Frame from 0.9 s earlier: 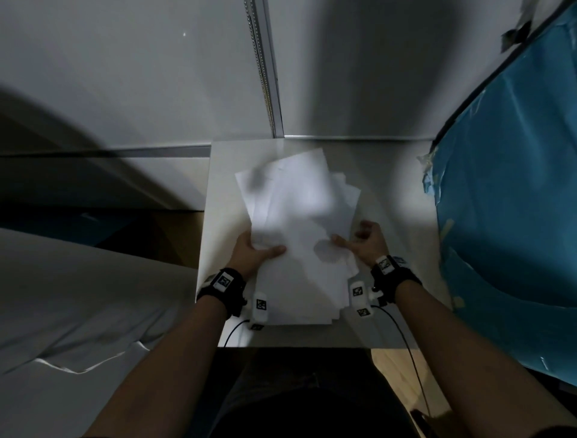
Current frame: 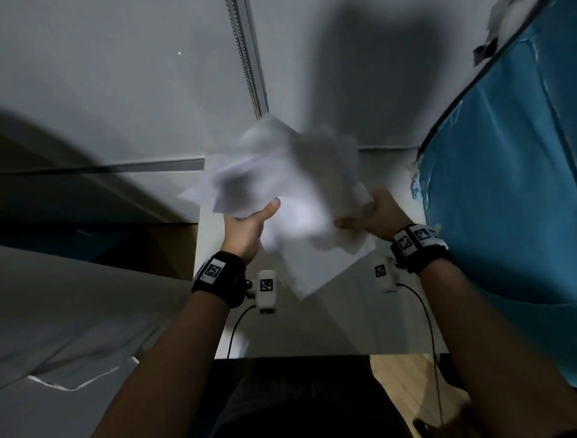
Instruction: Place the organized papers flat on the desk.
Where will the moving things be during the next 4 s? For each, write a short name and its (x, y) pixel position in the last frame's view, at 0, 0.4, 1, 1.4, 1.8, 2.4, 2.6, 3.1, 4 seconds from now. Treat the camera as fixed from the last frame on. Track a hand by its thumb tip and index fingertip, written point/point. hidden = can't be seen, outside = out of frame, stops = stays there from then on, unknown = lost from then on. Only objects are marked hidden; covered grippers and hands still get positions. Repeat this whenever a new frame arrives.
stack of white papers: (293, 203) (279, 169) (318, 195) (318, 237) (313, 246) (315, 247) (318, 238) (323, 231) (320, 221)
left hand: (281, 204)/(266, 201) (274, 194)/(249, 226) (265, 211)/(245, 195) (275, 253)/(262, 230) (279, 250)/(246, 228) (260, 238)/(254, 238) (261, 240)/(252, 240) (282, 232)/(275, 220) (284, 237)/(271, 227)
right hand: (338, 221)/(347, 208) (341, 216)/(340, 202) (372, 210)/(384, 189) (355, 246)/(365, 232) (350, 238)/(363, 220) (360, 238)/(364, 231) (357, 244)/(361, 236) (362, 252)/(362, 233) (346, 234)/(364, 220)

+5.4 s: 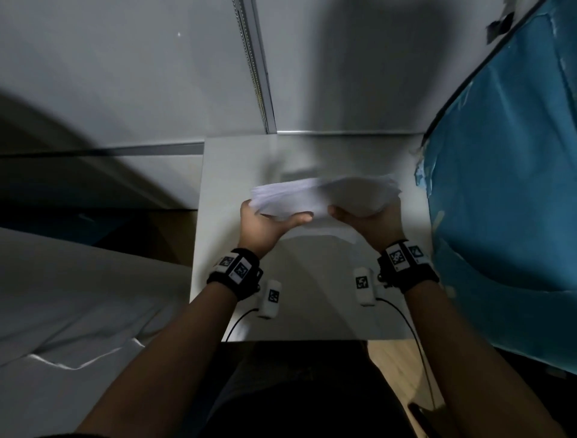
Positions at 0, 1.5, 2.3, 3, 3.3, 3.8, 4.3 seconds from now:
stack of white papers: (325, 200) (310, 195) (337, 210) (334, 185) (329, 222) (330, 203) (266, 213)
left hand: (309, 215)/(294, 202) (268, 211)/(249, 210) (229, 201)/(226, 187) (307, 207)/(300, 201) (305, 228)/(301, 218) (299, 236)/(295, 224) (240, 232)/(236, 229)
right hand: (335, 210)/(353, 191) (355, 205)/(363, 200) (377, 218)/(389, 220) (348, 206)/(362, 183) (336, 230)/(350, 217) (342, 227)/(350, 217) (294, 212)/(303, 211)

